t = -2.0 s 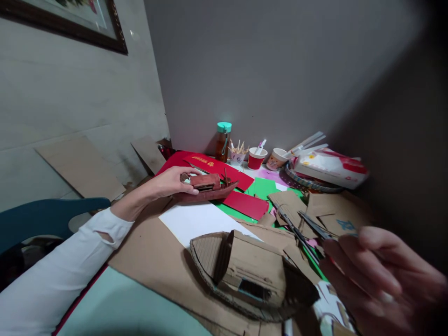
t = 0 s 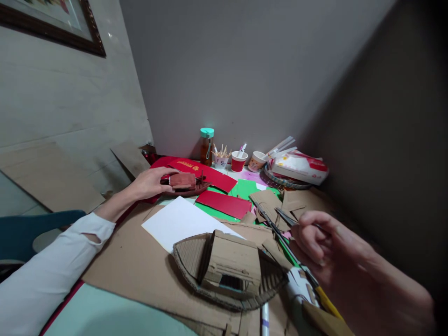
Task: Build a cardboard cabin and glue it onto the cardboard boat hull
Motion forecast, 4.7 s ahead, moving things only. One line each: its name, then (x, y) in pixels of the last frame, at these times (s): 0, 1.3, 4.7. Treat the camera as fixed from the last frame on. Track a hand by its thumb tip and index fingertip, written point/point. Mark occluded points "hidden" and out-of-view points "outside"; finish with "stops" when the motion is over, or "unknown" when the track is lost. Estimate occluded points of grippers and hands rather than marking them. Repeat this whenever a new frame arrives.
left hand: (177, 185)/(179, 173) (213, 282)/(214, 270) unknown

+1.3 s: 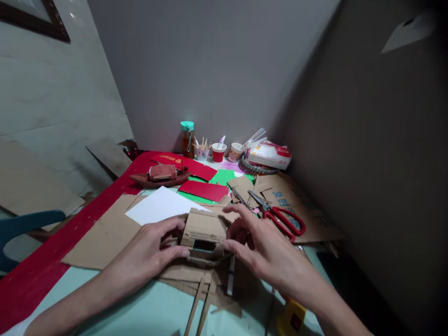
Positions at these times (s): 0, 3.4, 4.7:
right hand: (224, 243)/(219, 217) (273, 165)/(274, 159) (293, 196)/(297, 190)

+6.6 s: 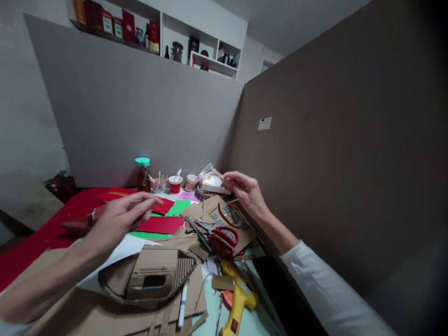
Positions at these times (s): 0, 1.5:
long wooden stick: (221, 175) (161, 181)
left hand: (166, 194)/(171, 202) (131, 187)/(132, 186)
right hand: (223, 181)/(223, 174) (241, 200)/(242, 194)

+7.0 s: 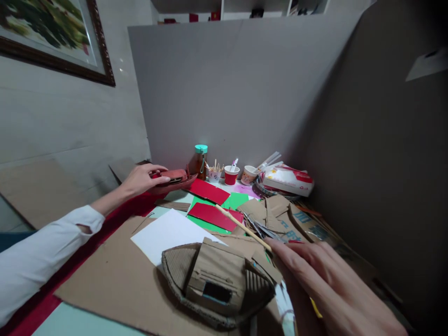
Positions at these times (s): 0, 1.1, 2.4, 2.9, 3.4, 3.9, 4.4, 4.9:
red model boat: (172, 180) (171, 193) stops
long wooden stick: (255, 237) (317, 307) (311, 305) (308, 298) (303, 284) (327, 284) (364, 297) outside
left hand: (169, 176)/(167, 172) (198, 262)/(205, 276) (213, 277)/(211, 288) (237, 287)/(230, 293) (251, 270)/(236, 283) (251, 257)/(250, 271) (293, 254)/(286, 254) unknown
right hand: (290, 273)/(271, 246) (264, 284)/(260, 276) (272, 295)/(252, 280) (268, 297)/(257, 308) (266, 273)/(262, 286) (274, 265)/(274, 272) (283, 248)/(290, 244) outside

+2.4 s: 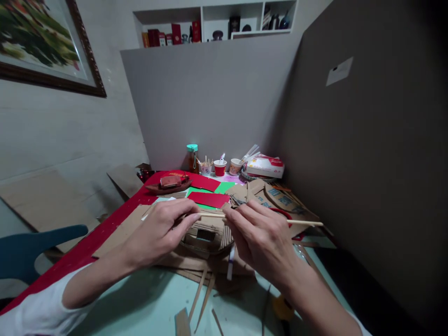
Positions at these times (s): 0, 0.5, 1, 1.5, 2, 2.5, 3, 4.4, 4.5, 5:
long wooden stick: (252, 218) (254, 219) (255, 216) (270, 216) (290, 220) (274, 237) (259, 201) (239, 205) (238, 204) (236, 204)
left hand: (200, 212)/(200, 222) (214, 218)/(212, 227) (223, 211)/(216, 223) (225, 206)/(225, 215) (248, 199)/(247, 203) (232, 234)/(205, 246) (198, 191)/(197, 200) (194, 200)/(194, 196) stops
right hand: (232, 217)/(224, 216) (232, 221)/(228, 232) (233, 214)/(233, 224) (241, 212)/(241, 217) (247, 203)/(253, 201) (234, 240)/(244, 262) (252, 195)/(258, 217) (239, 209)/(234, 216) (239, 210)/(233, 214) (240, 209)/(232, 209)

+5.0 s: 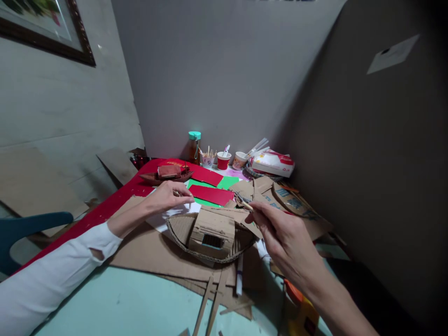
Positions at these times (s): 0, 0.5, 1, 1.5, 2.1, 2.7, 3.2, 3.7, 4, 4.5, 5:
long wooden stick: (251, 208) (244, 209) (245, 207) (237, 237) (247, 243) (263, 244) (264, 246) (265, 245) (263, 252) (268, 256) (273, 259)
short wooden stick piece: (190, 199) (188, 199) (179, 187) (227, 218) (223, 226) (224, 230) (221, 236) (218, 235) hidden hidden hidden
left hand: (194, 197)/(195, 193) (191, 192)/(192, 187) (187, 177)/(183, 187) (235, 232)/(221, 245) (228, 234)/(229, 244) (233, 236)/(223, 247) (230, 241)/(218, 255) (221, 240)/(212, 256) (212, 258)/(210, 282) (210, 256)/(211, 276) (209, 252)/(214, 275)
right hand: (256, 214)/(245, 213) (254, 218)/(240, 209) (258, 218)/(244, 210) (239, 235)/(235, 260) (240, 241)/(235, 259) (242, 248)/(253, 270) (237, 252)/(244, 271) (237, 245)/(239, 261) (231, 259)/(237, 277) stops

